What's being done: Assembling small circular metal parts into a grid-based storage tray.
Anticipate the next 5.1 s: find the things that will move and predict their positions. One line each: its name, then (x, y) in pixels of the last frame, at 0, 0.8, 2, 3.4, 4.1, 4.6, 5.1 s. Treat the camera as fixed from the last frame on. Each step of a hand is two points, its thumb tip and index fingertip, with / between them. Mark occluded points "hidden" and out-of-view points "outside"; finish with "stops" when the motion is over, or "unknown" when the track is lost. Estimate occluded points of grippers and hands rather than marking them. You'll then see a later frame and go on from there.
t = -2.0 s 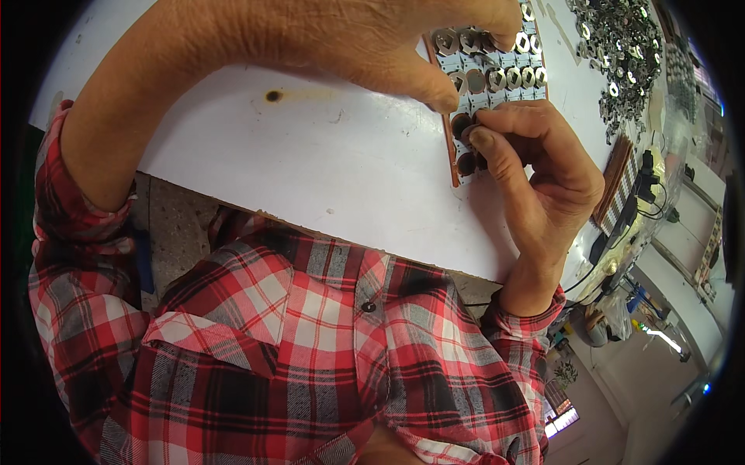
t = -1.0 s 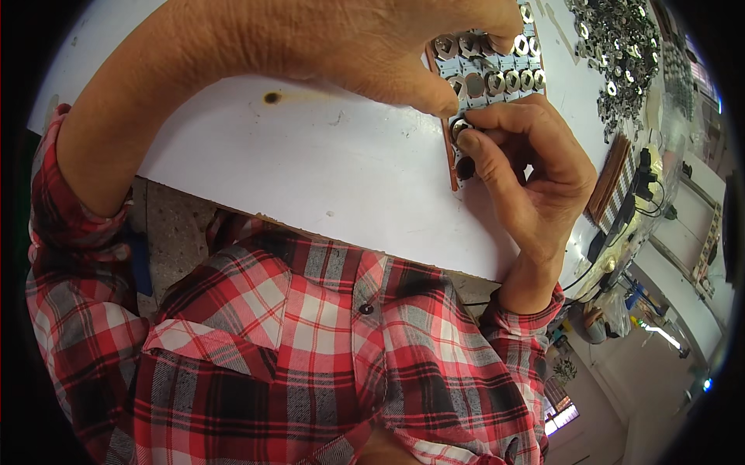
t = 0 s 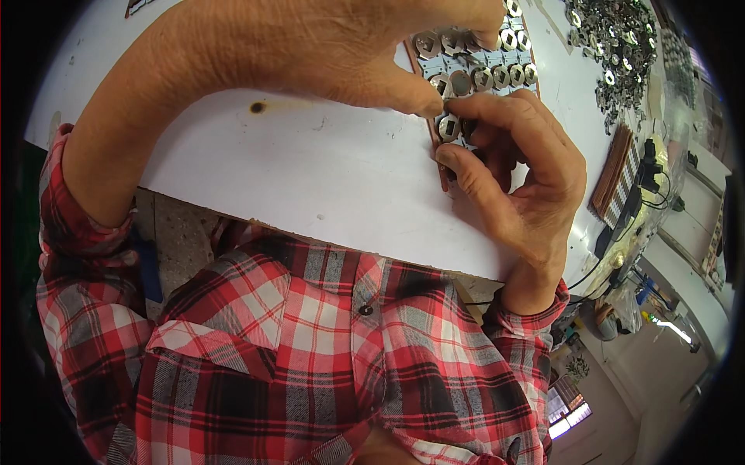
light blue grid tray with copper edges: (482, 92) (482, 92) (474, 74) stops
small round metal part: hidden hidden (602, 100) (520, 99) (518, 108) (499, 100) (504, 87)
left hand: (430, 90)/(490, 40) (431, 93)/(485, 44) (386, 84)/(473, 30) (491, 128)/(529, 24) (470, 130)/(518, 25) (467, 137)/(531, 38) (459, 106)/(550, 21)
right hand: (449, 150)/(465, 111) (467, 145)/(472, 116) (587, 103)/(589, 85) (519, 113)/(516, 94) (513, 127)/(513, 99) (495, 117)/(498, 95) (505, 99)/(513, 75)

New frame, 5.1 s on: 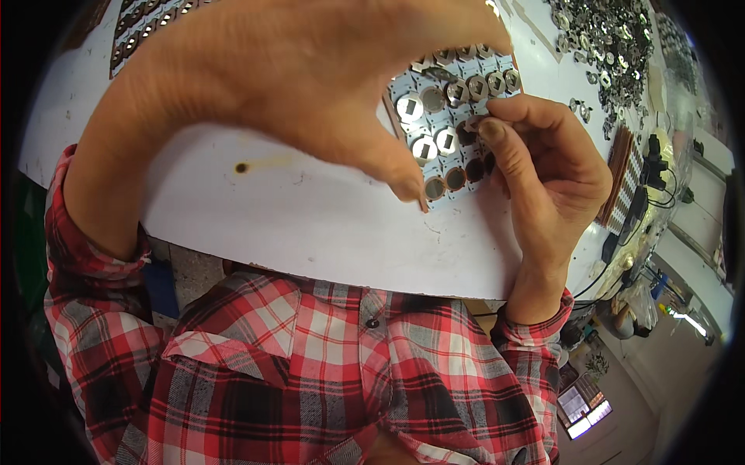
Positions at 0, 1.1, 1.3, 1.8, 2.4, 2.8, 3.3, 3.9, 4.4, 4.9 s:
light blue grid tray with copper edges: (452, 102) (463, 87) (460, 81) (470, 81) stops
small round metal part: (476, 124) (445, 91) (434, 95) (441, 83) (446, 73) (450, 70) hidden hidden hidden hidden
small round metal part: hidden hidden hidden hidden hidden hidden (517, 79) (520, 98) (525, 76) (526, 93)
left hand: (435, 145)/(527, 38) (399, 24)/(380, 33) (402, 11)/(384, 24) (403, 24)/(386, 13) (433, 67)/(427, 6) (472, 29)/(493, 14) (467, 69)/(530, 46) (486, 77)/(507, 48) (489, 84)/(502, 62) (487, 121)/(490, 91)
right hand: (489, 124)/(496, 98) (467, 94)/(468, 68) (463, 99)/(462, 76) (464, 93)/(469, 67) (467, 90)/(468, 74) (533, 83)/(535, 50) (539, 95)/(511, 66) (505, 128)/(539, 102) (535, 95)/(510, 72) (549, 95)/(523, 87)

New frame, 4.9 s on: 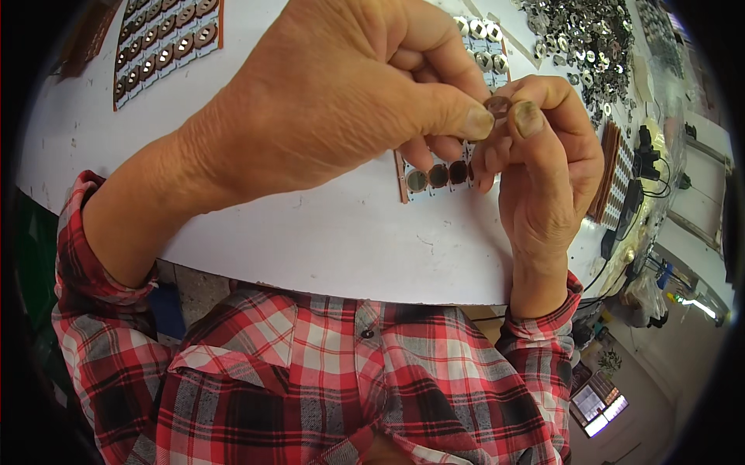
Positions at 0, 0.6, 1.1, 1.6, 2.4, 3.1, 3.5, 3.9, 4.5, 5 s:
small round metal part: (497, 109) (484, 135) (457, 139) (455, 134) (450, 150) (447, 135) stops
small round metal part: hidden hidden hidden hidden hidden (551, 108) (504, 120) (486, 136) (474, 143) (468, 140)
left hand: (464, 138)/(467, 109) (416, 117)/(436, 61) (420, 160)/(451, 58) (429, 168)/(455, 61) (416, 160)/(477, 59) (357, 153)/(426, 60) (361, 146)/(423, 51) (357, 144)/(411, 47) (367, 145)/(418, 45) (377, 139)/(425, 35)
right hand: (523, 106)/(499, 101) (505, 129)/(499, 115) (471, 135)/(471, 117) (469, 135)/(470, 126) (472, 153)/(471, 145) (566, 111)/(548, 96) (519, 122)/(504, 109) (502, 138)/(490, 129) (484, 139)/(480, 137) (474, 138)/(476, 127)

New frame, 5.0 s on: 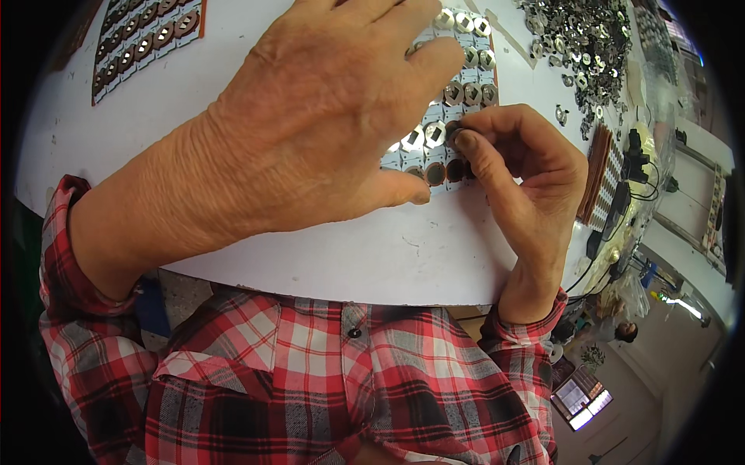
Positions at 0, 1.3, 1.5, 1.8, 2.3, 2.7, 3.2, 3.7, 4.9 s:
light blue grid tray with copper edges: (431, 100) (429, 104) (429, 104) (425, 104) (425, 95) (418, 89) (418, 88) (418, 90) (422, 101)
small round metal part: hidden hidden hidden hidden hidden (545, 114) (536, 106) (549, 116) (482, 129)
left hand: (362, 134)/(417, 26) (369, 140)/(407, 23) (374, 143)/(415, 25) (373, 149)/(415, 28) (369, 169)/(429, 47) (390, 170)/(452, 47) (368, 158)/(423, 38) (349, 164)/(404, 44) (342, 156)/(398, 46)
right hand: (464, 135)/(466, 124) (466, 145)/(467, 131) (465, 142)/(470, 127) (461, 145)/(465, 134) (544, 130)/(541, 110) (591, 125)/(591, 106) (540, 113)/(539, 106) (556, 123)/(552, 113) (496, 129)/(492, 108)

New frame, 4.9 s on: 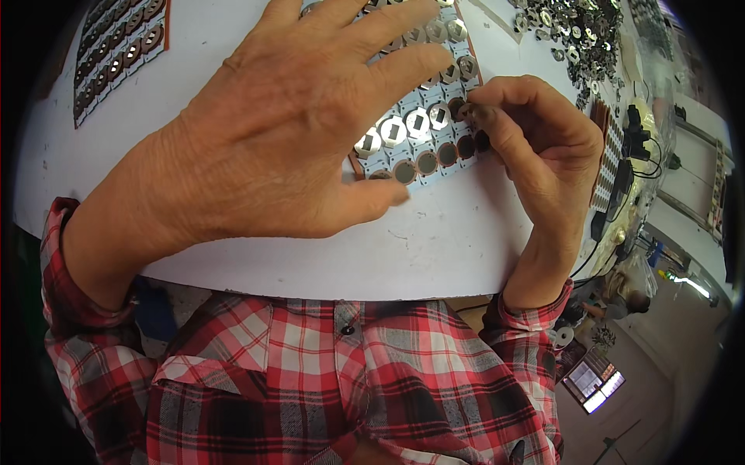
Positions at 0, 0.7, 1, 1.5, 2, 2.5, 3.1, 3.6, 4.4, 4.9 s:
light blue grid tray with copper edges: (402, 87) (399, 90) (399, 88) (396, 87) (392, 85) (388, 84) (391, 86) (396, 85) (392, 82) (383, 42)
small round metal part: (468, 112) (459, 118) (455, 113) (452, 115) (446, 111) stops
small round metal part: (528, 100) (528, 100) (528, 100) (528, 100) (528, 100) (532, 103) (504, 97) (471, 111) (466, 104) (466, 104)
left hand: (325, 152)/(370, 32) (354, 151)/(409, 34) (364, 147)/(424, 32) unknown
right hand: (483, 110)/(477, 88) (477, 118)/(468, 98) (467, 116)/(465, 95) (468, 124)/(461, 111) (567, 102)/(567, 87) (541, 98)/(542, 79) (524, 101)/(516, 92) (481, 107)/(477, 89) (506, 73)/(507, 50) (550, 102)/(552, 86)

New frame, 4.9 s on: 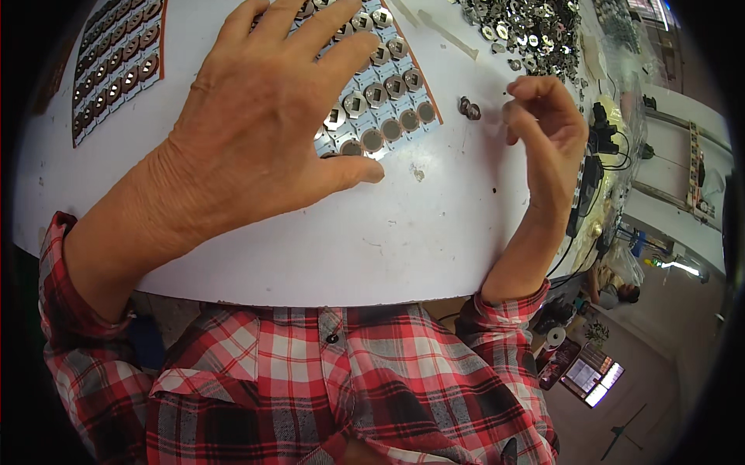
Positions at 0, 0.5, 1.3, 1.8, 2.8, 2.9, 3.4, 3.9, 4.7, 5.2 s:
light blue grid tray with copper edges: (340, 70) (333, 70) (323, 50) (323, 50) (332, 92) (332, 91) (333, 89) (329, 94) stops
small round metal part: (473, 112) (507, 95) (419, 141) (397, 163) (349, 159) (349, 159) (338, 156) (340, 159) stops
small round metal part: (464, 105) (509, 88) (419, 131) (400, 111) hidden hidden hidden hidden hidden hidden
left hand: (369, 162)/(367, 40) (384, 149)/(389, 44) (380, 143)/(410, 126) (375, 108)/(380, 116) (285, 78)/(271, 83) (284, 78)/(271, 82) (310, 89)/(293, 88) (325, 96)/(303, 89) (315, 95)/(293, 98) (301, 95)/(279, 99)
right hand: (503, 105)/(504, 90) (498, 104)/(507, 70) (416, 155)/(438, 61) (389, 180)/(441, 63) (361, 159)/(355, 140) (360, 161)/(354, 142) (357, 163)/(344, 144) (360, 165)/(346, 145) (356, 169)/(352, 148) (356, 170)/(345, 149)

